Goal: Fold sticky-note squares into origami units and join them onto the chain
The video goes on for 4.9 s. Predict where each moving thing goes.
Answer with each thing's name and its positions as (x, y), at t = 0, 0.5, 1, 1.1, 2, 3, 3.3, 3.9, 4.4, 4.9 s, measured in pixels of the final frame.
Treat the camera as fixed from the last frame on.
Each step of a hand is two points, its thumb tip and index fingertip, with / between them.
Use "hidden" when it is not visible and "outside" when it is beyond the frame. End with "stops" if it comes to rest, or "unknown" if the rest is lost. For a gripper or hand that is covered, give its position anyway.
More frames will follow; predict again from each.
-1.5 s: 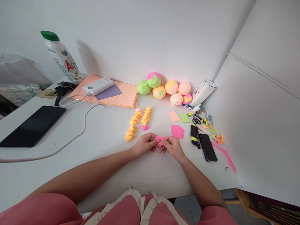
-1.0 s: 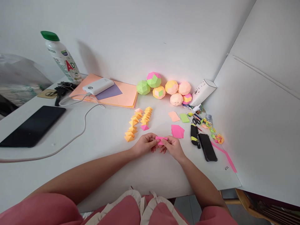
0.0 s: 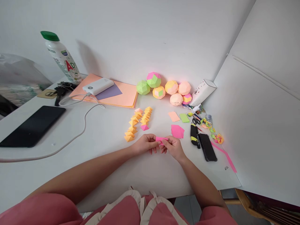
left hand: (162, 143)/(157, 145) (161, 144)/(159, 148) (161, 144)/(158, 148) (161, 146)/(158, 148) (161, 144)/(159, 147) (157, 135)/(156, 140) (160, 139)/(159, 140) (159, 137)/(156, 141) (160, 136)/(157, 142) (161, 142)/(159, 144)
right hand: (163, 140)/(162, 143) (162, 141)/(161, 144) (160, 144)/(160, 145) (160, 146)/(160, 146) (159, 144)/(158, 145) (162, 144)/(161, 146) (163, 143)/(160, 144) (163, 144)/(165, 131) (161, 142)/(160, 145) (162, 141)/(162, 144)

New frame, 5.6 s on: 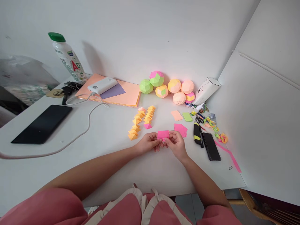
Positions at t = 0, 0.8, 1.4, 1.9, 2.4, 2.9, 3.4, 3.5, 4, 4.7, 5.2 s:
right hand: (166, 139)/(169, 133) (165, 138)/(166, 144) (165, 139)/(166, 144) (165, 139)/(166, 144) (165, 139)/(166, 144) (164, 146)/(162, 144) (167, 139)/(167, 140) (164, 141)/(164, 143) (168, 138)/(169, 142) (168, 136)/(168, 142) (166, 138)/(165, 139)

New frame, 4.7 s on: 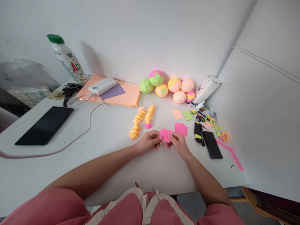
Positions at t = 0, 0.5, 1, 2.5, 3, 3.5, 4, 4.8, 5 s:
right hand: (169, 135)/(169, 141) (167, 138)/(166, 138) (166, 138)/(164, 138) (160, 145)/(162, 149) (164, 143)/(163, 141) (163, 146)/(162, 142) (164, 141)/(164, 141) (166, 139)/(166, 139) (166, 139)/(166, 139)

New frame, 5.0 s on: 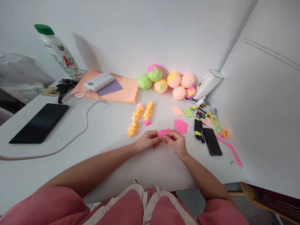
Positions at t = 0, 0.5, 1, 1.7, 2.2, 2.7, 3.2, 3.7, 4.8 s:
left hand: (164, 137)/(162, 141) (164, 137)/(161, 142) (164, 137)/(160, 142) (164, 138)/(160, 143) (163, 136)/(160, 142) (164, 136)/(161, 141) (163, 139)/(160, 141) (162, 140)/(158, 141) (160, 133)/(154, 133)
right hand: (165, 136)/(165, 136) (165, 136)/(165, 135) (165, 136)/(165, 135) (165, 136)/(166, 135) (166, 134)/(165, 130) (165, 134)/(165, 138) (163, 138)/(163, 140) (169, 139)/(169, 140) (166, 137)/(169, 136)

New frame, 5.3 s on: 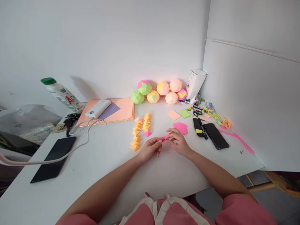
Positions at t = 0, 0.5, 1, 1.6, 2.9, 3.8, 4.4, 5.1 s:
pink sticky-note square: (165, 139) (165, 145) (164, 142) (165, 146) (164, 144) (164, 144) (165, 145) (166, 146)
left hand: (162, 140)/(165, 141) (164, 143)/(162, 148) (162, 140)/(161, 145) (163, 143)/(163, 140) (164, 144)/(165, 139) (163, 144)/(166, 142) (164, 144)/(166, 145) (165, 145)/(166, 149)
right hand: (167, 140)/(166, 140) (166, 141)/(167, 145) (165, 142)/(166, 143) (165, 143)/(168, 146) (165, 144)/(164, 144) (166, 141)/(166, 139) (166, 142)/(164, 142) (166, 142)/(166, 144)

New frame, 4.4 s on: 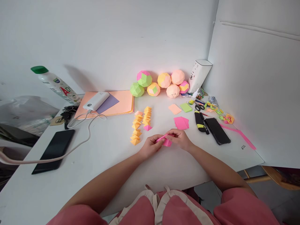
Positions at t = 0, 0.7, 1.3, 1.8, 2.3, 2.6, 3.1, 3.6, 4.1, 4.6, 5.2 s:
left hand: (164, 139)/(167, 139) (165, 140)/(167, 144) (164, 138)/(164, 139) (164, 138)/(164, 137) (164, 137)/(162, 139) (164, 137)/(161, 139) (160, 134)/(158, 138) (165, 139)/(161, 141) (163, 139)/(161, 141) (162, 137)/(160, 140) (162, 136)/(159, 133)
right hand: (166, 136)/(165, 137) (167, 137)/(167, 139) (167, 135)/(166, 137) (166, 138)/(162, 136) (166, 138)/(163, 139) (166, 138)/(164, 140) (167, 137)/(166, 139) (165, 140)/(164, 141) (169, 139)/(169, 141) (166, 139)/(166, 141) (167, 136)/(165, 137)

